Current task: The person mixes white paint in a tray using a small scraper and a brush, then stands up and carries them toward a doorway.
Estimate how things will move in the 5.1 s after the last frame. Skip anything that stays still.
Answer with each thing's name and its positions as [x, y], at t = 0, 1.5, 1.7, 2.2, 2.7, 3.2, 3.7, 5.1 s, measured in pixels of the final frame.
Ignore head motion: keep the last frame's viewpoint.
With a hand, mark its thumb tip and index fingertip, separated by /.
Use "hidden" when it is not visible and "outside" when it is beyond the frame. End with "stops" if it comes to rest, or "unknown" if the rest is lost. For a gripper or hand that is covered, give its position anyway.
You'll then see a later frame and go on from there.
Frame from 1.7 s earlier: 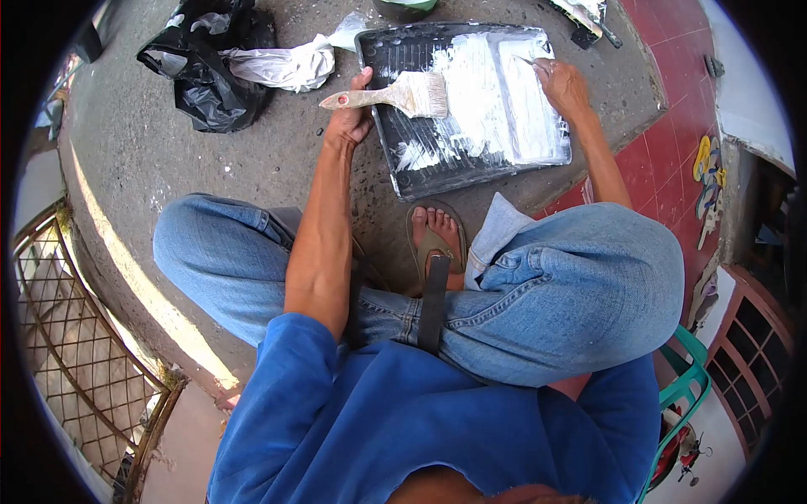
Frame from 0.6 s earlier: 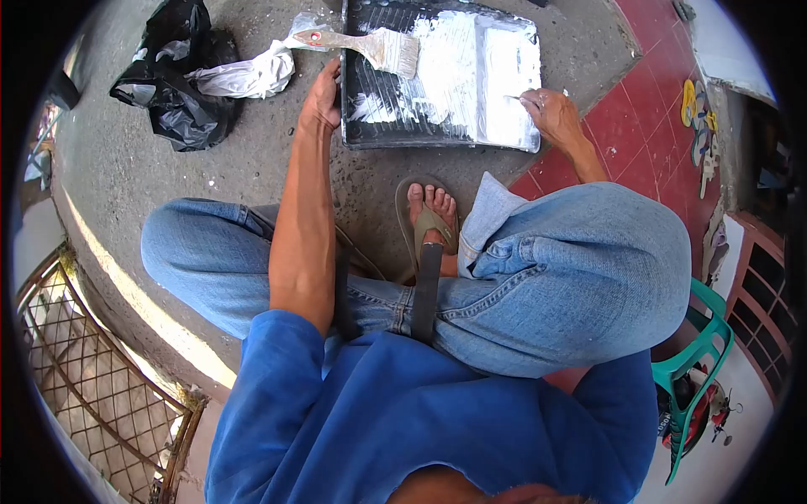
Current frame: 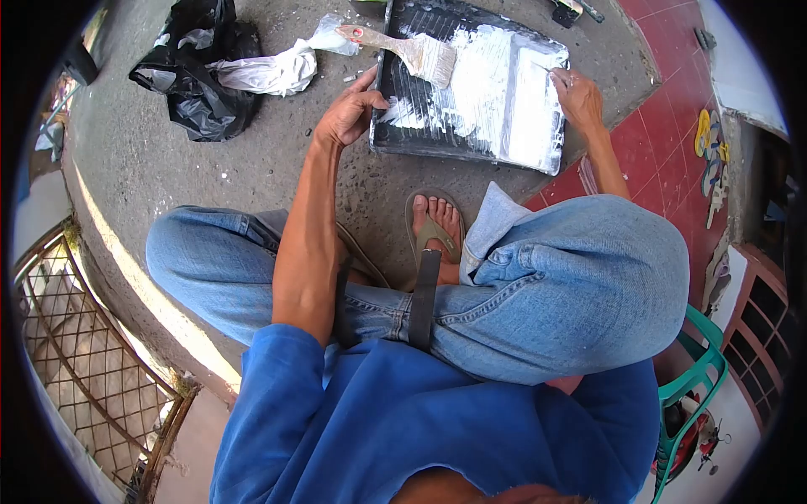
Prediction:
black paint tray with white paint: [469, 87] [495, 82] [499, 82] stops
small metal scraper: [547, 71] [548, 142] [532, 157] [541, 158] [538, 159] [531, 156] [550, 132] [588, 87]
wide wooden-handled paintbrush: [410, 52] [449, 20] [456, 22] [460, 24] [461, 23] [463, 24] [463, 24] [469, 20]
left hand: [387, 104]/[389, 66] [414, 40]/[416, 49] [414, 40]/[417, 51] [417, 40]/[419, 49] [418, 41]/[421, 51] [421, 41]/[422, 51] stops
right hand: [553, 78]/[553, 71] [553, 146]/[552, 141] [543, 156]/[544, 153] [550, 159]/[552, 156] [548, 157]/[545, 158] [542, 161]/[544, 160] [561, 135]/[561, 130] [589, 96]/[591, 90]

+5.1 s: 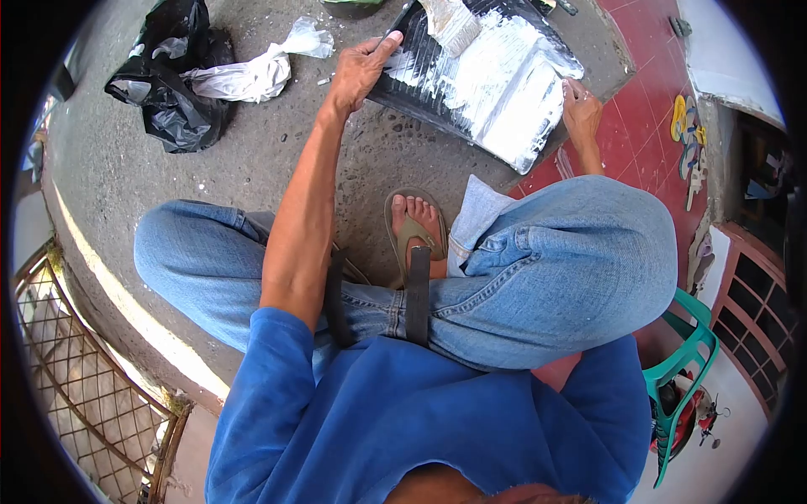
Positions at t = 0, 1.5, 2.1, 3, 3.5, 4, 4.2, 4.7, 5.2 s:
small metal scraper: [562, 79] [546, 108] [522, 138] [522, 133] [541, 118] [558, 95] [537, 102] [537, 107] [540, 122]
right hand: [564, 88]/[566, 82] [553, 114]/[554, 109] [534, 136]/[534, 138] [530, 137]/[532, 133] [551, 125]/[553, 119] [563, 103]/[564, 98] [542, 108]/[543, 102] [541, 109]/[542, 103] [548, 127]/[549, 123]

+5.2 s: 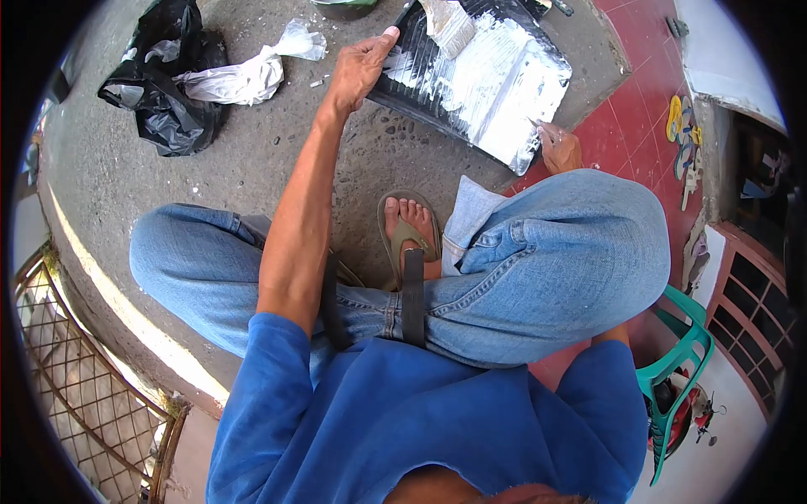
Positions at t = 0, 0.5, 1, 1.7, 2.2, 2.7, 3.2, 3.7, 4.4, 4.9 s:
small metal scraper: [535, 123] [511, 151] [527, 123] [524, 145] [531, 100] [525, 99] [527, 102] [533, 135] [526, 142] [545, 102]
right hand: [542, 129]/[543, 125] [520, 152]/[521, 152] [538, 126]/[538, 123] [534, 143]/[535, 140] [537, 105]/[538, 100] [530, 103]/[530, 97] [530, 105]/[530, 98] [542, 139]/[541, 135] [537, 137]/[538, 134] [553, 105]/[554, 101]

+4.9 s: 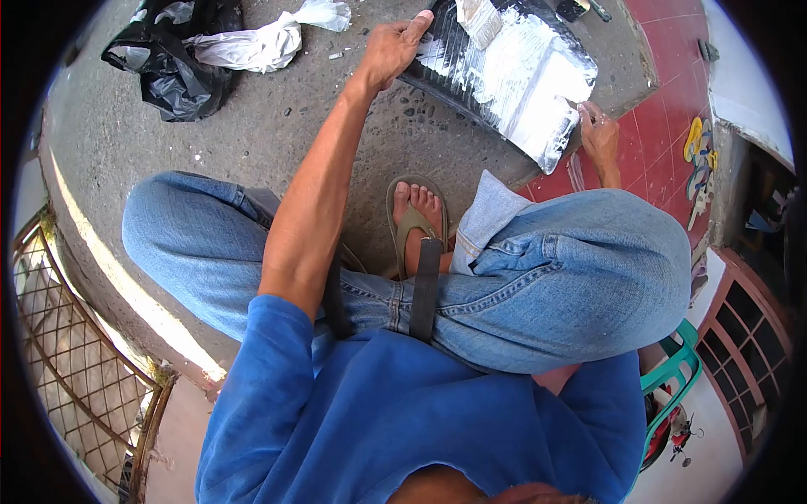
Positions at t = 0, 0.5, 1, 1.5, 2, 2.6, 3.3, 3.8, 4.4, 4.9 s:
black paint tray with white paint: [502, 76] [505, 74] [508, 63] [505, 66] [510, 64] [535, 67] [541, 71] [538, 72] [514, 65] [506, 64]
small metal scraper: [574, 105] [557, 122] [542, 136] [576, 79] [575, 74] [589, 90] [557, 133] [567, 118] [577, 103] [578, 78]
wide wooden-handled paintbrush: [473, 15] [474, 8] [471, 2] [464, 2] [463, 4] [479, 6] [489, 5] [489, 6] [473, 5] [462, 6]
left hand: [431, 18]/[418, 31] [436, 15]/[424, 30] [433, 15]/[427, 35] [431, 21]/[421, 43] [433, 28]/[429, 46] [440, 28]/[435, 50] [446, 28]/[434, 52] [448, 27]/[436, 52] [439, 29]/[432, 49] [420, 22]/[417, 38]
right hand: [582, 110]/[583, 105] [569, 116]/[569, 114] [547, 142]/[548, 137] [582, 82]/[584, 79] [580, 82]/[580, 77] [590, 99]/[592, 95] [560, 139]/[558, 138] [552, 163]/[548, 160] [580, 113]/[581, 112] [583, 82]/[584, 79]

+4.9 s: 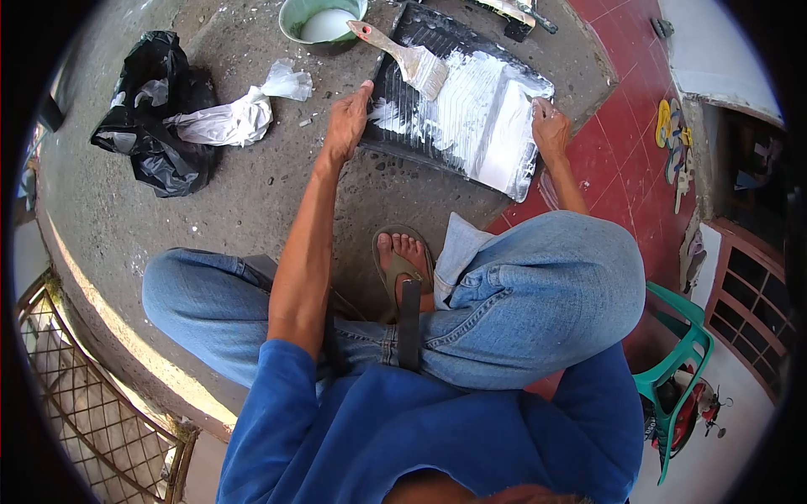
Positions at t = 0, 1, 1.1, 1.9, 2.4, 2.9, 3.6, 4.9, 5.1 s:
black paint tray with white paint: [456, 107] [467, 118] stops
small metal scraper: [531, 101] [537, 136] [541, 138] [529, 173] [517, 196] [518, 190] [520, 182] [529, 154] [553, 115]
wide wooden-handled paintbrush: [407, 59] [407, 82] [408, 84] [412, 86] [426, 82] [445, 82] stops
left hand: [371, 85]/[373, 97] [390, 99]/[378, 124] [397, 101]/[382, 123] [408, 112]/[379, 131] [417, 107]/[386, 123] [421, 87]/[391, 113] [412, 74]/[383, 101] [418, 84]/[388, 112] [410, 72]/[381, 95]
right hand: [535, 104]/[536, 100] [548, 145]/[549, 140] [552, 148]/[553, 143] [539, 179]/[539, 172] [527, 197]/[526, 195] [526, 192]/[524, 192] [526, 188]/[526, 186] [542, 156]/[541, 154] [558, 125]/[559, 117]

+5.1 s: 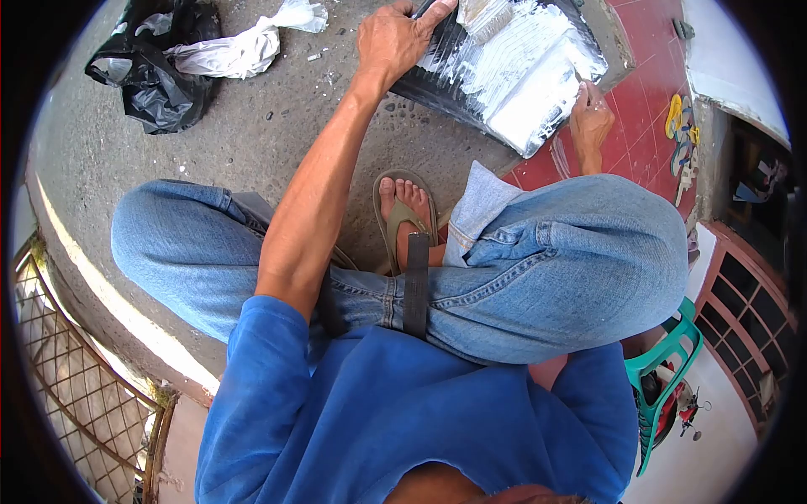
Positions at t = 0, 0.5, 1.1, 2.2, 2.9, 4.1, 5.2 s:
small metal scraper: [579, 77] [539, 81] [531, 137] [528, 134] [526, 138] [525, 138] [538, 134]
left hand: outside/[409, 23] [458, 7]/[414, 38] outside/[411, 28] outside/[411, 18] outside/[414, 16] [471, 9]/[427, 37] [471, 14]/[430, 42]
right hand: [583, 86]/[584, 80] [539, 84]/[540, 87] [541, 139]/[544, 137] stops

